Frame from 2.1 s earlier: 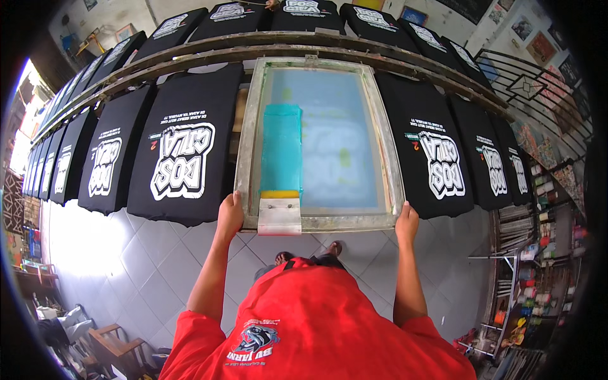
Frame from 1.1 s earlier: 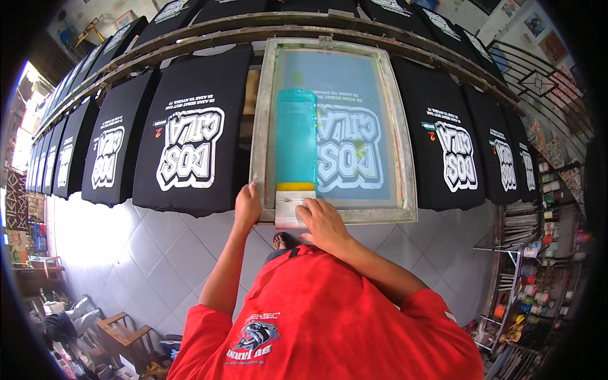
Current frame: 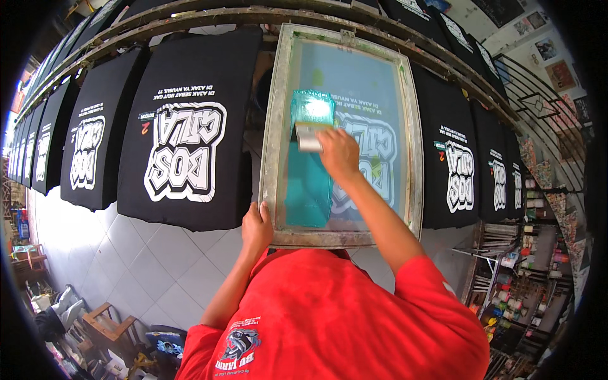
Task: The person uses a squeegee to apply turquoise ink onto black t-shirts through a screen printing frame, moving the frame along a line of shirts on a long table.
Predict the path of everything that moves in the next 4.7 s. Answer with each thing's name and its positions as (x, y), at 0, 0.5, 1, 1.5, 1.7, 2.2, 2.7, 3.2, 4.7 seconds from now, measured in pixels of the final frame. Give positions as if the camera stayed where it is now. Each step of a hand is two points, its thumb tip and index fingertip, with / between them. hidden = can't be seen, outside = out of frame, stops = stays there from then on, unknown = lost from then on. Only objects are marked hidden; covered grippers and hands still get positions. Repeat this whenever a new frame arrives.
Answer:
screen printing frame: (342, 131) (340, 129) (343, 134) (348, 136) (346, 137) (327, 142) (177, 137) (172, 129) (174, 124)
squeegee with yellow blade: (313, 137) (314, 144) (326, 98) (306, 207) (297, 205) (297, 205) (297, 205) (297, 205) (169, 198)
left hand: (264, 203)/(262, 212) (264, 203)/(262, 214) (264, 198)/(261, 209) (264, 193)/(262, 203) (260, 193)/(259, 202) (234, 193)/(233, 207) (112, 195)/(122, 197) (114, 183)/(122, 190) (125, 182)/(130, 192)
right hand: (323, 142)/(321, 140) (324, 152)/(318, 142) (329, 113)/(334, 106) (303, 241)/(308, 223) (327, 237)/(347, 213) (419, 219)/(409, 228) (284, 221)/(284, 224) (270, 210)/(273, 217) (145, 225)/(136, 207)

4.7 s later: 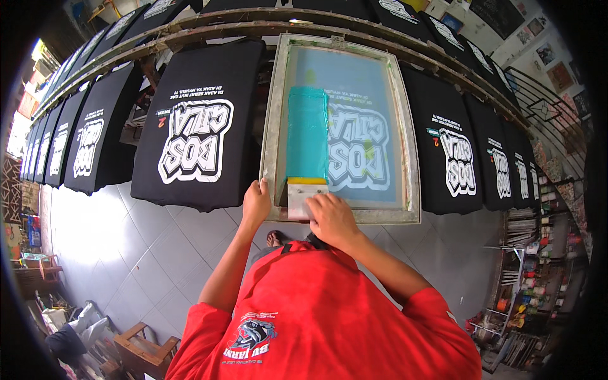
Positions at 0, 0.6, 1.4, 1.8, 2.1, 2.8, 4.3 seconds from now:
screen printing frame: (340, 123) (336, 121) (333, 119) (333, 119) (332, 122) (335, 125) (188, 123)
squeegee with yellow blade: (306, 199) (311, 90) (314, 143) (313, 84) (316, 135) (303, 201) (303, 201)
left hand: (264, 179)/(263, 191) (265, 184)/(263, 195) (267, 185)/(264, 198) (266, 184)/(264, 197) (266, 182)/(265, 195) (259, 179)/(259, 191) (131, 175)/(139, 182)
right hand: (315, 220)/(310, 200) (317, 90)/(316, 87) (318, 140)/(314, 133) (314, 87)/(316, 78) (323, 141)/(323, 134) (413, 193)/(427, 192) (274, 190)/(278, 203)

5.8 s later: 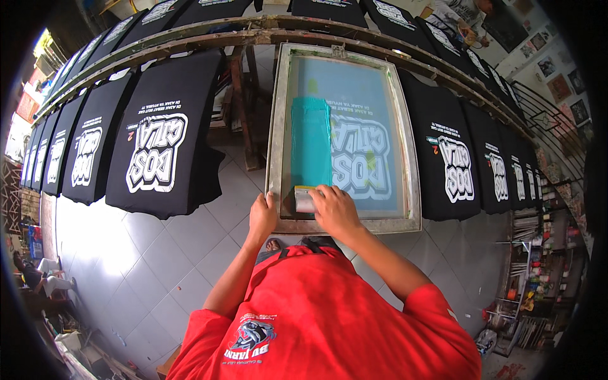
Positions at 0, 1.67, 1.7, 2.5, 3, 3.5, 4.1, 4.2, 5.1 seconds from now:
screen printing frame: (342, 133) (336, 132) (336, 132) (342, 140) (339, 140) (193, 135) (149, 138) (148, 139) (155, 136)
squeegee with yellow blade: (310, 199) (313, 93) (313, 95) (173, 200) stops
left hand: (269, 192)/(268, 203) (271, 194)/(269, 206) (271, 193)/(270, 205) (260, 190)/(262, 197) (242, 189)/(245, 199) (123, 183)/(131, 191) (103, 180)/(112, 186) (104, 182)/(112, 189) (110, 184)/(117, 190)
right hand: (319, 208)/(316, 196) (317, 101)/(321, 95) (318, 101)/(323, 95) (369, 210)/(389, 194) (421, 204)/(413, 215) (282, 210)/(282, 218) (218, 203)/(222, 213) (217, 202)/(222, 212) (224, 199)/(229, 211)

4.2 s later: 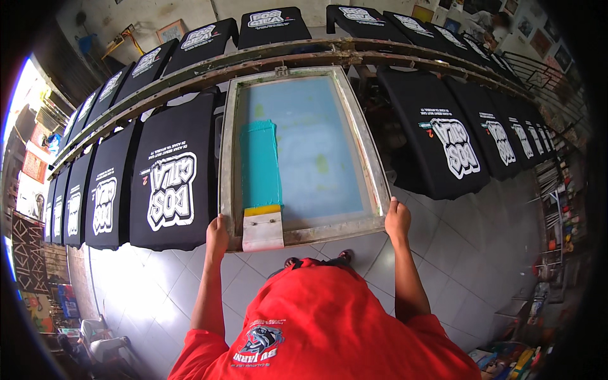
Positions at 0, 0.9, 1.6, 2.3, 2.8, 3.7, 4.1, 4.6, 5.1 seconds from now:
screen printing frame: (296, 152) (294, 150) (292, 150) (285, 147) (285, 145) (284, 146) (288, 152) (294, 153) (250, 159)
squeegee with yellow blade: (262, 227) (262, 227) (290, 229) (284, 134) (293, 160) (286, 122) (300, 220) (269, 227) (269, 227)
left hand: (220, 214)/(228, 222) (226, 215)/(232, 221) (232, 214)/(236, 222) (235, 215)/(237, 226) (236, 219)/(238, 230) (236, 214)/(238, 225) (234, 213)/(238, 221) (228, 210)/(234, 220) (187, 219)/(193, 229)
right hand: (393, 197)/(389, 208) (391, 196)/(388, 207) (277, 252)/(273, 230) (261, 134)/(261, 131) (268, 155)/(263, 150) (258, 126)/(260, 122) (274, 231)/(269, 221) (385, 194)/(397, 195) (367, 208)/(366, 220)

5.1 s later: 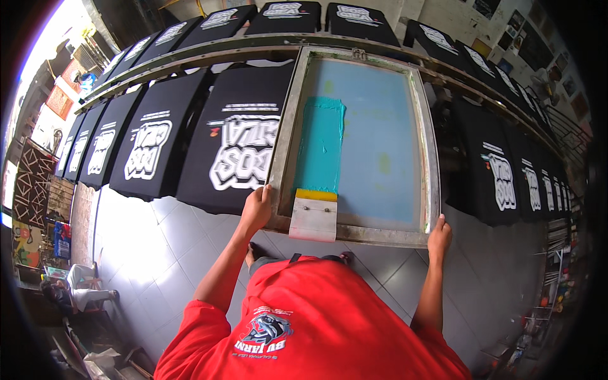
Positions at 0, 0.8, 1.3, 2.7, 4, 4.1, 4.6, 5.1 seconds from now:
screen printing frame: (357, 142) (236, 137) (245, 134) (236, 130) (232, 128) (233, 128) (234, 131) (241, 133)
squeegee with yellow blade: (314, 215) (314, 215) (314, 215) (251, 178) (244, 129) (245, 109) (224, 167) (117, 184)
left hand: (268, 185)/(268, 198) (173, 180)/(177, 191) (180, 176)/(183, 188) (187, 180)/(189, 191) (186, 183)/(186, 195) (187, 182)/(187, 194) (188, 179)/(190, 190) (184, 178)/(188, 189)
right hand: (443, 214)/(435, 226) (328, 200)/(329, 214) (337, 196)/(338, 210) (213, 170)/(210, 163) (226, 128)/(223, 122) (228, 112)/(229, 105) (209, 170)/(204, 162) (239, 195)/(257, 182)

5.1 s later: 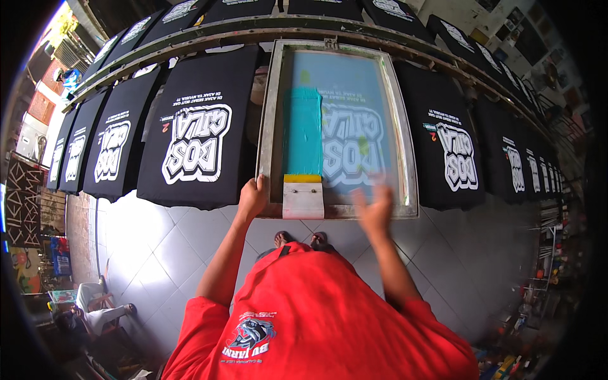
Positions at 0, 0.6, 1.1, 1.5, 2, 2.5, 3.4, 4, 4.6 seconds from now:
screen printing frame: (334, 123) (297, 123) (185, 129) (180, 128) (191, 124) (196, 125) (203, 124) (201, 125) (192, 123)
squeegee with yellow blade: (303, 197) (303, 197) (303, 197) (303, 197) (303, 197) (303, 197) (303, 197) (303, 197) (148, 176)
left hand: (262, 174)/(261, 187) (216, 175)/(219, 189) (130, 175)/(135, 186) (132, 172)/(138, 182) (140, 171)/(145, 181) (143, 172)/(148, 183) (150, 174)/(150, 171) (145, 177)/(144, 173) (145, 179)/(144, 177)
right hand: (355, 192)/(371, 178) (405, 190)/(399, 201) (267, 181)/(271, 194) (259, 176)/(265, 192) (277, 180)/(282, 195) (284, 177)/(287, 194) (230, 221)/(246, 215) (158, 222)/(160, 203) (150, 184)/(148, 174)

